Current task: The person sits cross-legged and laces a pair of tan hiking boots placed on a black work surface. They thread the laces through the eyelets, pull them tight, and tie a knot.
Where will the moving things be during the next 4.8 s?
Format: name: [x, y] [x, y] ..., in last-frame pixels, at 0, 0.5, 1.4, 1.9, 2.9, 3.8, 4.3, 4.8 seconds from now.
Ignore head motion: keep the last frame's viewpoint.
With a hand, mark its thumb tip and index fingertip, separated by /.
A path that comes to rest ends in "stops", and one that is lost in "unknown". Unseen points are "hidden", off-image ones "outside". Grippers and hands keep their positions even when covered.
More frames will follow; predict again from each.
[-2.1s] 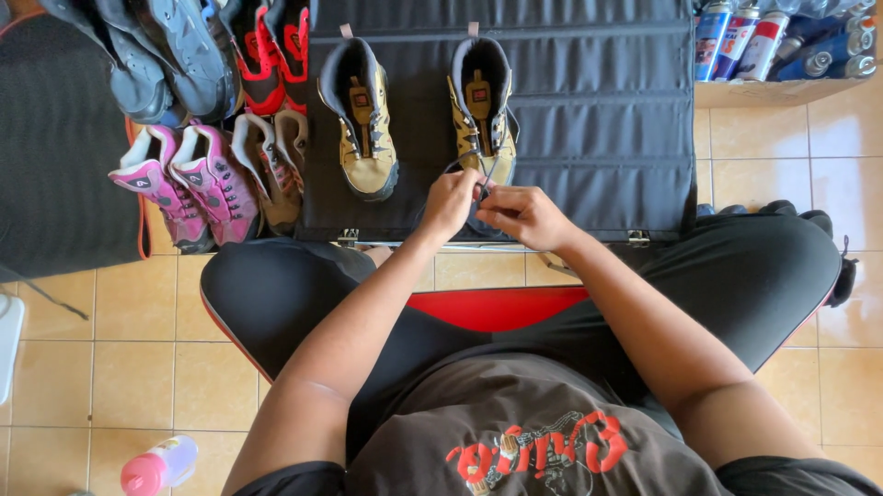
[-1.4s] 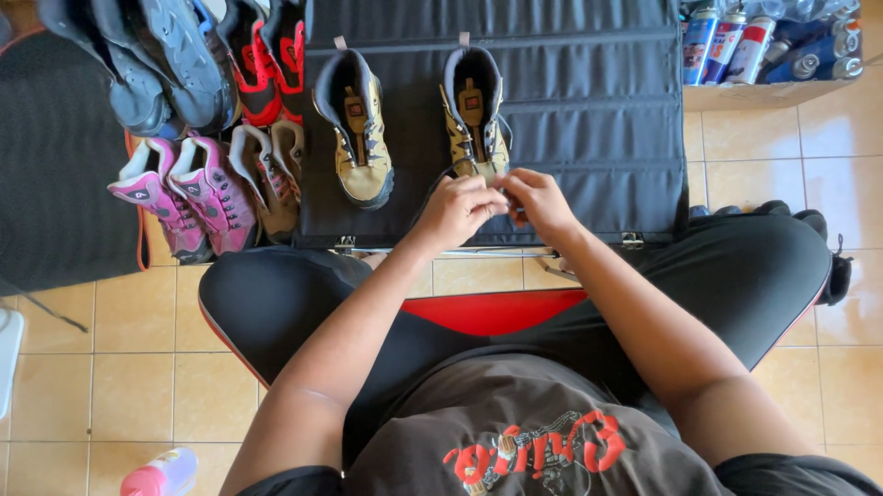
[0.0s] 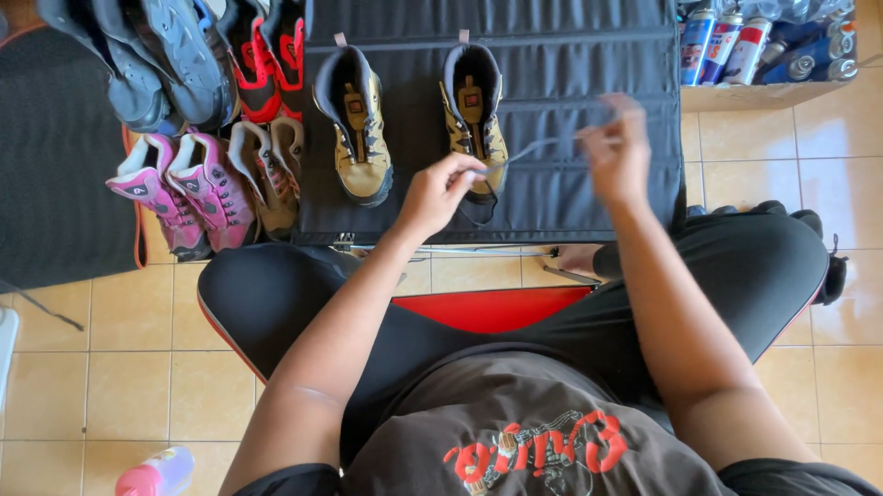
dark grey shoelace: [513, 157] [534, 147] [543, 158] [563, 154] [551, 152] [555, 149] [544, 149] [542, 161]
left hand: [474, 174]/[487, 163] [467, 179]/[470, 170] [478, 176]/[474, 171] [481, 181]/[475, 184] [493, 189]/[492, 186] [473, 174]/[470, 143] [477, 163]/[484, 159] [458, 151]/[451, 137]
right hand: [593, 130]/[605, 96] [626, 121]/[630, 129] [554, 154]/[550, 166] [657, 111]/[659, 99] [507, 200]/[502, 164] [557, 144]/[563, 155] [513, 166]/[507, 164] [498, 177]/[492, 190]

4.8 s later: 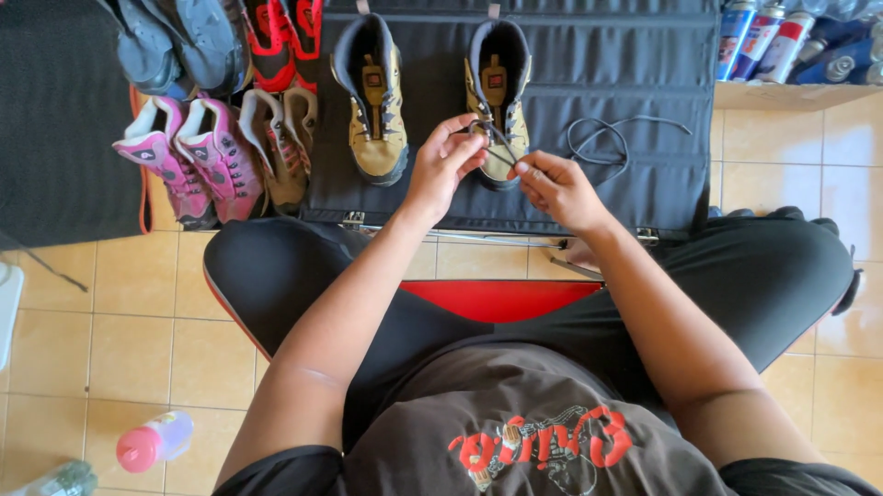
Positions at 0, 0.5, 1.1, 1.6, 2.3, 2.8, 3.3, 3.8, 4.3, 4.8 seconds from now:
dark grey shoelace: [568, 152] [573, 153] [571, 154] [571, 154] [571, 155] [571, 154] [570, 155] [552, 167] [560, 164] [569, 155]
left hand: [481, 136]/[474, 121] [511, 148]/[509, 151] [499, 139]/[501, 142] [495, 144]/[496, 140] [507, 154]/[504, 145] [496, 147]/[491, 144] [518, 165]/[516, 169] [525, 202]/[526, 206] [524, 207]/[522, 218] [515, 198]/[520, 197]
right hand: [521, 166]/[514, 179] [512, 175]/[505, 191] [507, 180]/[494, 186] [511, 178]/[508, 191] [513, 173]/[509, 190] [504, 180]/[504, 199] [500, 181]/[508, 208] [538, 182]/[534, 169] [562, 155]/[559, 147] [521, 202]/[516, 187]

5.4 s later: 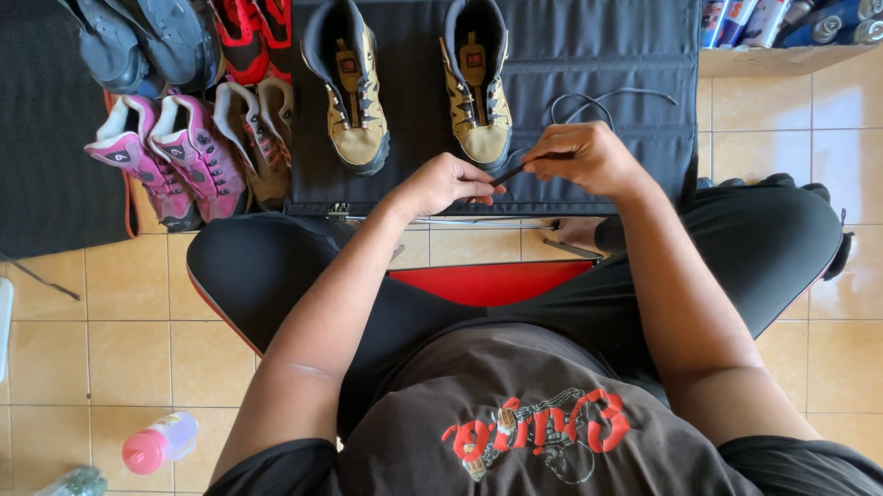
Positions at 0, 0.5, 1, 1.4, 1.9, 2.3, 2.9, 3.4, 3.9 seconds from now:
dark grey shoelace: [531, 158] [528, 155] [530, 153] [530, 153] [530, 156] [522, 156] [534, 151] [552, 134] [535, 137]
left hand: [495, 192]/[500, 185] [496, 188]/[502, 188] [497, 190]/[502, 189] [493, 171]/[499, 173] [494, 178]/[498, 179] [494, 181]/[506, 184] [509, 192]/[507, 184] [476, 124]/[475, 116] [495, 166]/[498, 163]
right hand: [529, 166]/[528, 162] [536, 159]/[534, 152] [539, 144]/[536, 142] [539, 147]/[534, 147] [521, 168]/[520, 161] [529, 159]/[529, 153] [557, 147]/[555, 139] [484, 169]/[479, 169] [540, 144]/[540, 138]

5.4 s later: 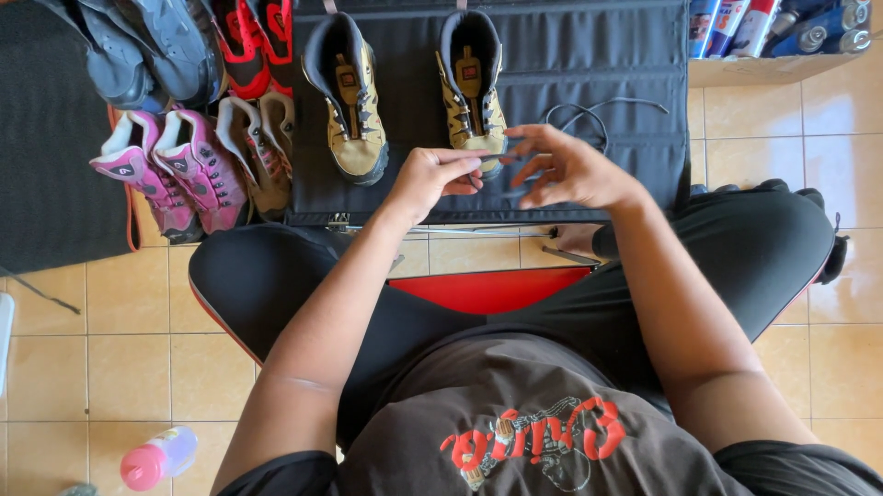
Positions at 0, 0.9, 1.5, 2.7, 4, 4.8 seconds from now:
dark grey shoelace: [549, 132] [552, 143] [550, 146] [551, 146] [549, 146] [530, 155]
left hand: [479, 163]/[483, 151] [497, 173]/[493, 162] [478, 157]/[475, 149] [486, 157]/[487, 145] [478, 128]/[496, 134] [457, 139]/[466, 158]
right hand: [527, 215]/[509, 133] [482, 192]/[489, 155] [491, 177]/[485, 162] [482, 169]/[478, 138] [479, 167]/[473, 171] [517, 165]/[517, 178]

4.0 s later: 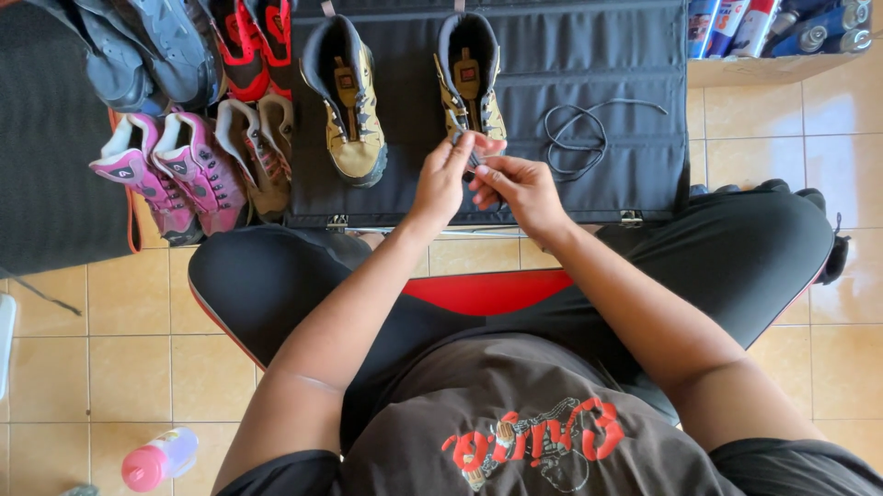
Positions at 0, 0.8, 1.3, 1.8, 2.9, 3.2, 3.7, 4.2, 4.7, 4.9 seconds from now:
dark grey shoelace: [549, 146] [530, 155] [531, 147] [534, 153] [532, 157] [528, 159] [528, 153] [536, 158] [532, 162] [532, 164]
left hand: [478, 129]/[496, 135] [457, 139]/[466, 159] [494, 158]/[506, 173] [503, 176]/[503, 189] [498, 188]/[498, 144] [494, 165]/[491, 155] [481, 153]/[480, 150] [507, 216]/[509, 160] [513, 184]/[505, 206] [509, 180]/[503, 200]
right hand: [479, 167]/[473, 171] [517, 166]/[517, 178] [511, 153]/[510, 156] [509, 150]/[509, 149] [522, 167]/[521, 158] [521, 166]/[521, 157] [529, 157]/[528, 148] [507, 194]/[502, 189] [512, 176]/[511, 179] [519, 167]/[513, 162]

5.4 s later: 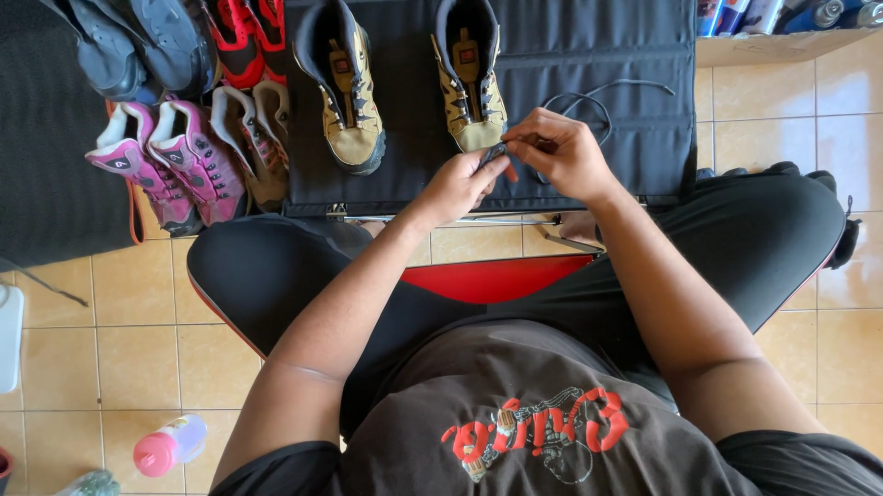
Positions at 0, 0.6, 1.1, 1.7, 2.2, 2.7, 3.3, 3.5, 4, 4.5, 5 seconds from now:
dark grey shoelace: [531, 143] [527, 151] [527, 150] [524, 135] [530, 134] [524, 139] [503, 132] [505, 130] [516, 127] stops
left hand: [508, 155]/[497, 179] [485, 136]/[489, 184] [492, 136]/[500, 175] [462, 125]/[482, 138] [513, 170]/[511, 125] [513, 167]/[515, 167] [463, 115]/[465, 109] [456, 115]/[457, 107] [496, 173]/[502, 126] [508, 169]/[513, 185] [505, 151]/[508, 167]
right hand: [507, 146]/[507, 139] [499, 163]/[497, 147] [494, 165]/[498, 151] [555, 108]/[554, 113] [566, 105]/[579, 101] [548, 111]/[545, 90] [511, 136]/[501, 143] [508, 144]/[505, 156] [508, 147]/[511, 156] [507, 162]/[507, 164] [507, 158]/[508, 150]

